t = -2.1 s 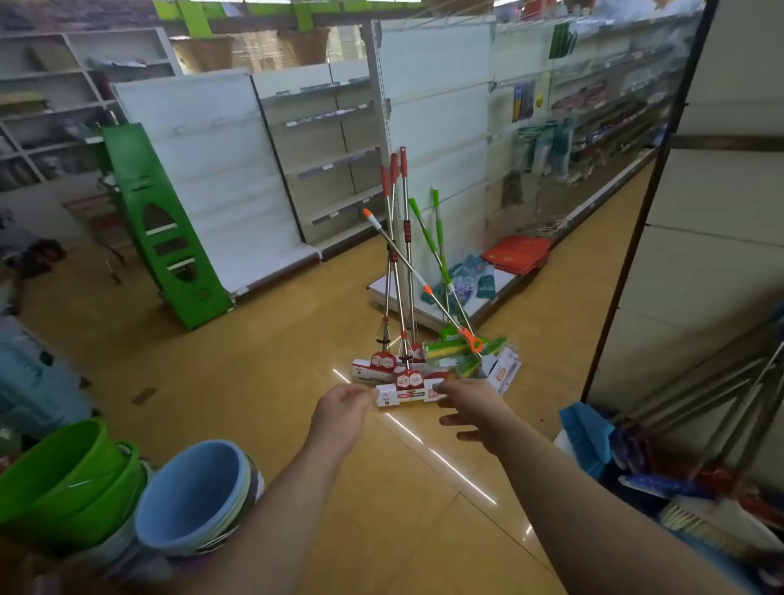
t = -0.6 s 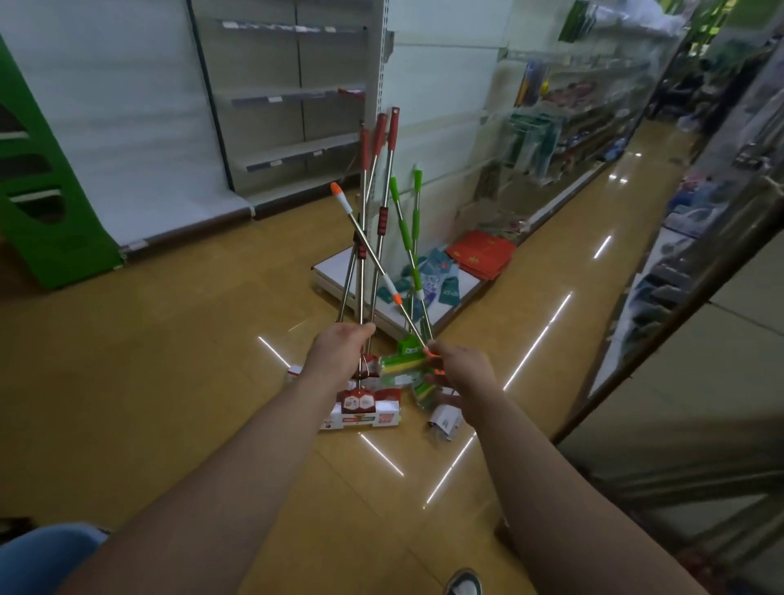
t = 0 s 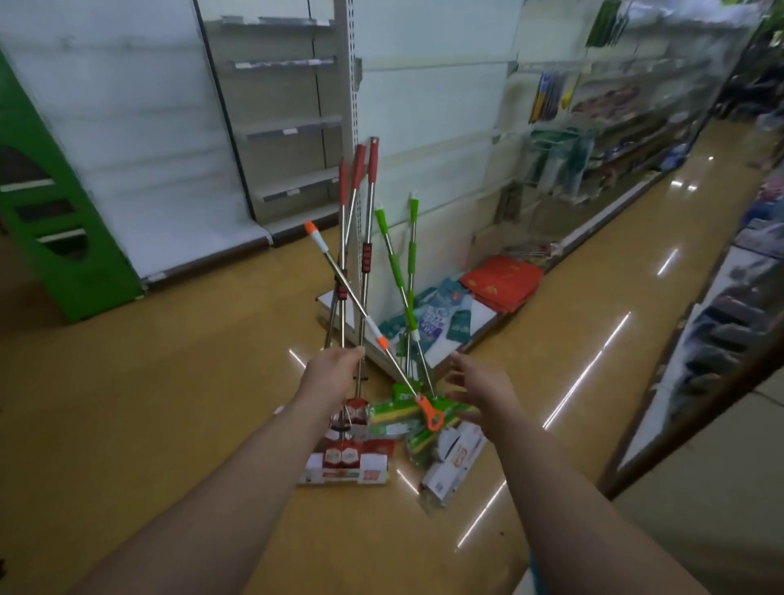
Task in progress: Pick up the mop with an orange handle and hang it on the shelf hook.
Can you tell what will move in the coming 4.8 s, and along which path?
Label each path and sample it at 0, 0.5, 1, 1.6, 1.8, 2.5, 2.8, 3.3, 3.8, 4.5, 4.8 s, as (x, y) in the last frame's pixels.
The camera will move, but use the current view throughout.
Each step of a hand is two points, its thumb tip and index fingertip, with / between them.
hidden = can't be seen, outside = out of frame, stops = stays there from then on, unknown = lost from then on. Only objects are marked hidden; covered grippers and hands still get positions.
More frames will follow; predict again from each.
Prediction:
left hand: (361, 344)/(359, 355) (426, 302)/(424, 308) (398, 251)/(398, 257) (361, 240)/(362, 246) (367, 244)/(369, 250) (410, 236)/(412, 243) (417, 238)/(421, 241) (422, 238)/(427, 243) (391, 244)/(388, 254) (369, 256)/(375, 252) (370, 259)/(372, 270)
right hand: (452, 358)/(446, 375) (505, 307)/(503, 320) (442, 249)/(444, 260) (395, 223)/(396, 233) (398, 223)/(400, 233) (418, 220)/(421, 225) (411, 219)/(416, 221) (410, 209)/(416, 212) (364, 225)/(363, 234) (325, 246)/(321, 251) (331, 243)/(339, 245)

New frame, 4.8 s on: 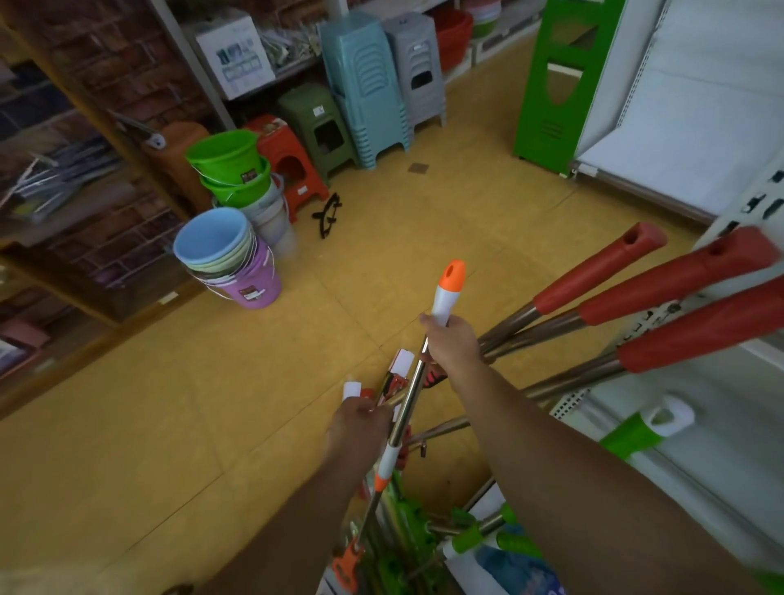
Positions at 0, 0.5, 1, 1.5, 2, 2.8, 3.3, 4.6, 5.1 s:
mop with orange-tipped handle: (382, 478) (359, 519) (326, 578) outside outside hidden hidden hidden hidden
left hand: (388, 401)/(384, 413) (381, 457)/(372, 429) (293, 563)/(302, 544) outside unknown
right hand: (421, 313)/(426, 331) (369, 388)/(389, 413) (253, 548)/(283, 562) unknown

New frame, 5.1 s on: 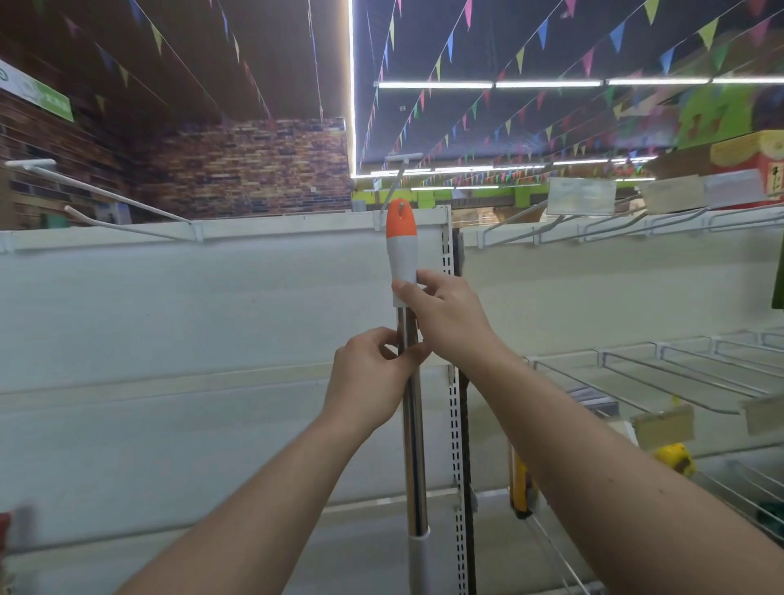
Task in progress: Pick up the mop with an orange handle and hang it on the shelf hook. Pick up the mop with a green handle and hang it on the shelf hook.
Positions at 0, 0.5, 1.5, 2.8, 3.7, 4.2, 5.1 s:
mop with orange-tipped handle: (420, 577) (412, 550) (393, 501) (391, 474) (401, 479) outside outside
left hand: (428, 338)/(415, 349) (415, 335)/(409, 341) (398, 319)/(395, 327) (397, 313)/(393, 322) (383, 337)/(379, 338) (330, 429)/(326, 434) outside
right hand: (400, 278)/(395, 294) (394, 281)/(395, 304) (386, 277)/(388, 295) (380, 276)/(381, 288) (394, 306)/(392, 312) (353, 402)/(356, 411) outside

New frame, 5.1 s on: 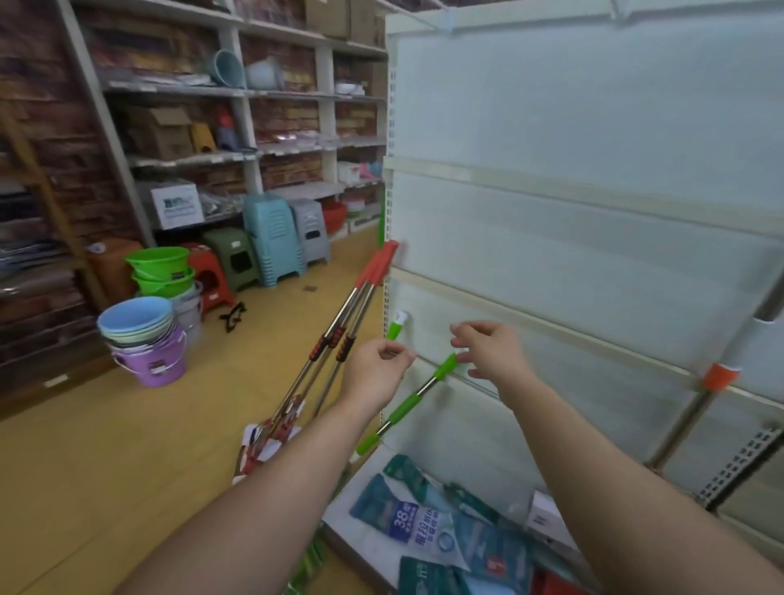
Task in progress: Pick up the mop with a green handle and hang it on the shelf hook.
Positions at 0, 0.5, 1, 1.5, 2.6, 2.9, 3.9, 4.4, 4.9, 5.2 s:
green-handled sponge mop: (371, 399) (371, 399) (371, 399) (371, 399) (363, 391) (363, 393) (300, 419) (246, 433) (217, 428) (227, 425)
left hand: (412, 349)/(410, 351) (308, 361)/(304, 365) (311, 357)/(307, 358) (355, 349)/(352, 349) (385, 347)/(382, 348) (386, 349)/(383, 349) (330, 361)/(331, 359) (277, 368)/(274, 367) (259, 349)/(257, 349) (276, 335)/(278, 334)
right hand: (455, 326)/(453, 333) (342, 341)/(346, 348) (330, 337)/(328, 342) (371, 336)/(368, 342) (391, 325)/(397, 327) (389, 326)/(396, 330) (328, 332)/(333, 330) (266, 335)/(275, 334) (242, 312)/(245, 304) (261, 294)/(262, 289)

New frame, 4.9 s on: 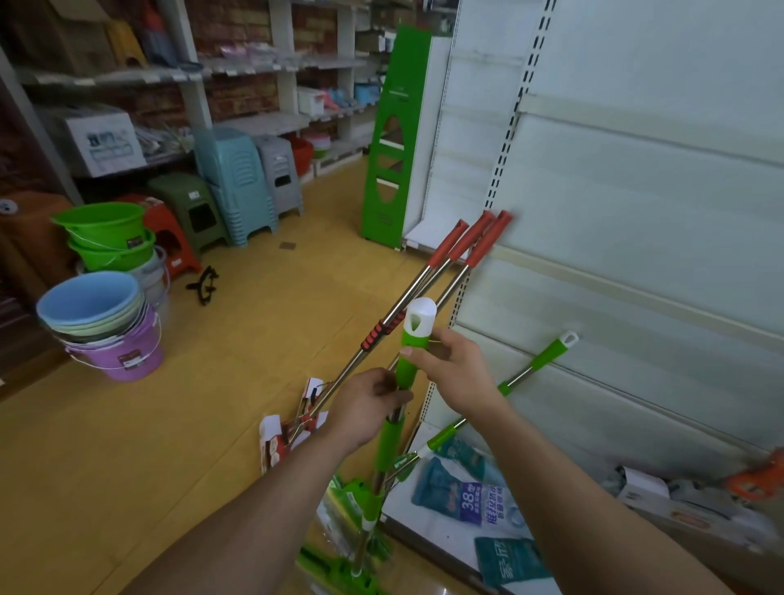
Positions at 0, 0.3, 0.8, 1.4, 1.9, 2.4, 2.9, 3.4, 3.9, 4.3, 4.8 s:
green-handled sponge mop: (372, 505) (409, 509) (545, 536) outside outside outside outside outside outside outside outside
left hand: (411, 389)/(404, 388) (460, 378)/(455, 374) (622, 373)/(622, 369) outside outside outside outside outside outside outside outside
right hand: (402, 347)/(408, 336) (459, 328)/(462, 321) (650, 310)/(650, 310) outside outside outside outside outside outside outside outside

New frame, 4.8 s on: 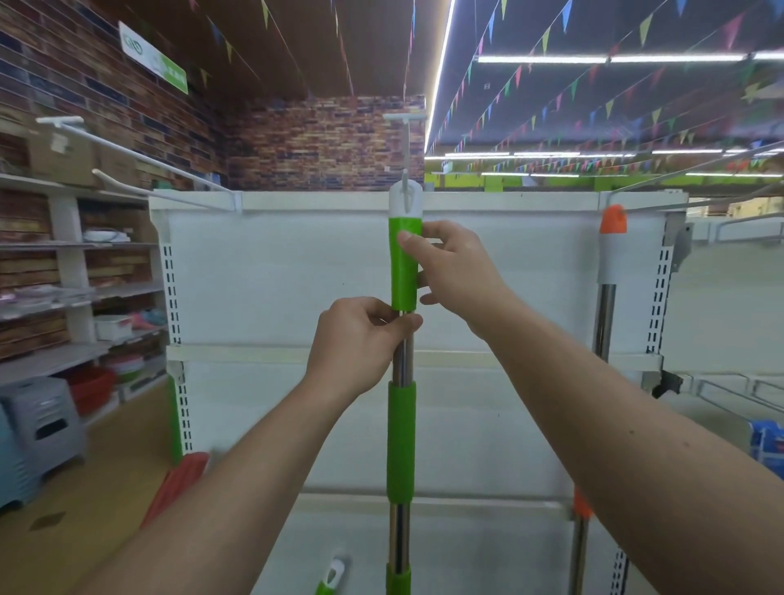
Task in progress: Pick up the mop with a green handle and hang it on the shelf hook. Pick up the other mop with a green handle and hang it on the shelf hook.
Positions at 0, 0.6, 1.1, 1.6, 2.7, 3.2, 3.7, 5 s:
green-handled sponge mop: (398, 579) (412, 539) (407, 522) (407, 510) (406, 497) stops
green-handled sponge mop: (327, 588) (327, 588) (327, 588) (327, 588) (327, 588) (327, 588) (327, 588) outside
left hand: (418, 312)/(405, 326) (419, 301)/(408, 315) (416, 296)/(405, 309) (414, 293)/(407, 306) (396, 350)/(404, 342) (351, 513)/(347, 510) outside outside
right hand: (403, 230)/(406, 233) (406, 235)/(409, 234) (406, 236)/(405, 238) (405, 239)/(403, 241) (415, 312)/(412, 313) (410, 415)/(409, 422) (344, 552)/(343, 561) outside

